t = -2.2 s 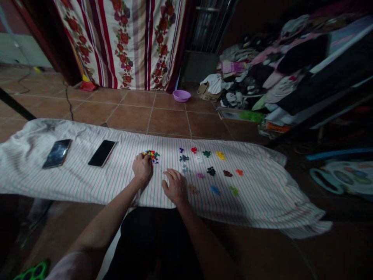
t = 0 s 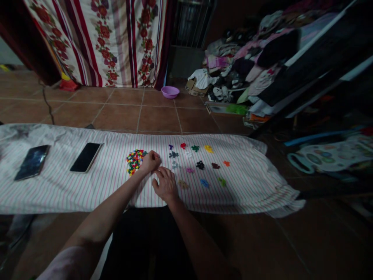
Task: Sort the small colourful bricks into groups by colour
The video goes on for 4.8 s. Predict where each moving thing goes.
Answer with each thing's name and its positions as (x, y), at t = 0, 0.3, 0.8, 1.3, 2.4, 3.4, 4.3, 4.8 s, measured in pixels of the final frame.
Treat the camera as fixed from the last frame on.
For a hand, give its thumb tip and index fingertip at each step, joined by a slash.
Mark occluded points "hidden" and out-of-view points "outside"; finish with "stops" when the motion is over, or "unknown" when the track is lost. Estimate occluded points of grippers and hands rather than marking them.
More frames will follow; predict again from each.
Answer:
left hand: (159, 159)/(157, 158) (166, 159)/(167, 158) (170, 158)/(172, 154) (169, 156)/(172, 154) (166, 154)/(168, 152) (167, 157)/(171, 152) (131, 169)/(136, 165) (117, 173)/(115, 165)

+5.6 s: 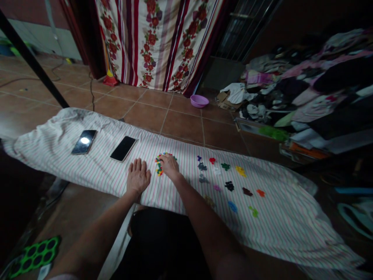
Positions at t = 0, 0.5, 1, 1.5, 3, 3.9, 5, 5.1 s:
small white brick: hidden (168, 160) (183, 162) (198, 164) hidden hidden hidden hidden

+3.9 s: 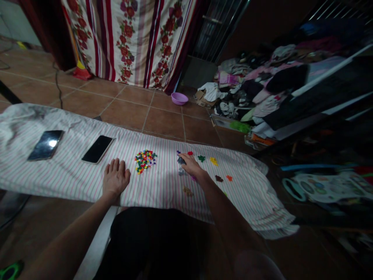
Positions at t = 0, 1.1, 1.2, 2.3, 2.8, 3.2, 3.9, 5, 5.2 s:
small pink brick: hidden hidden hidden hidden hidden hidden (152, 162) (162, 165) (182, 169)
right hand: (183, 165)/(177, 156) (178, 161)/(176, 154) (178, 161)/(177, 154) (177, 162)/(178, 154) (177, 160)/(176, 153) (177, 159)/(175, 154) (156, 166)/(151, 164) (163, 167)/(162, 166) (183, 172)/(181, 169)

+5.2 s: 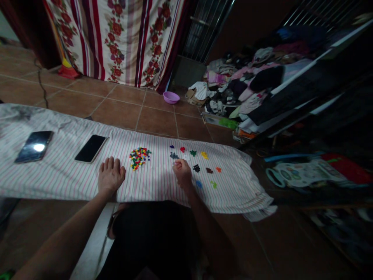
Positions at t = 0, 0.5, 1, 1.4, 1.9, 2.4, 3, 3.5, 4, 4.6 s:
small pink brick: (175, 163) (187, 171) (186, 169) (186, 169) (186, 171) (186, 171) (186, 171) hidden hidden hidden
small white brick: hidden hidden hidden hidden hidden (150, 164) (164, 161) (187, 156) (187, 155) hidden
right hand: (176, 166)/(175, 163) (189, 173)/(187, 171) (187, 171)/(184, 170) (186, 170)/(183, 168) (159, 165)/(155, 163) (153, 168)/(149, 166) (166, 164)/(162, 162) (191, 159)/(186, 157) (190, 159)/(186, 156) (178, 153)/(174, 151)

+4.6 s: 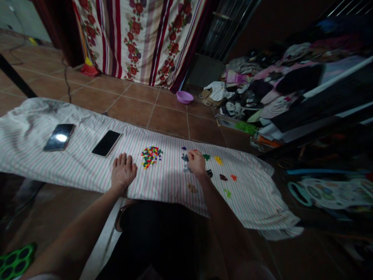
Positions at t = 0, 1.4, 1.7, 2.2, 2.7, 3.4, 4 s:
small white brick: hidden (152, 161) (160, 159) (193, 158) (202, 161) (201, 160) hidden
right hand: (190, 155)/(186, 153) (154, 163)/(149, 161) (162, 163)/(158, 159) (195, 162)/(192, 158) (205, 163)/(201, 160) stops

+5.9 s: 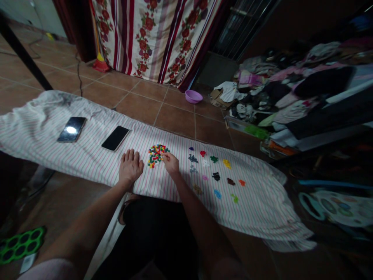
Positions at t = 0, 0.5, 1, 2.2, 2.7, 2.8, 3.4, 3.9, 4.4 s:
small yellow brick: hidden hidden (162, 162) (217, 164) (221, 163) (222, 163) (227, 162) stops

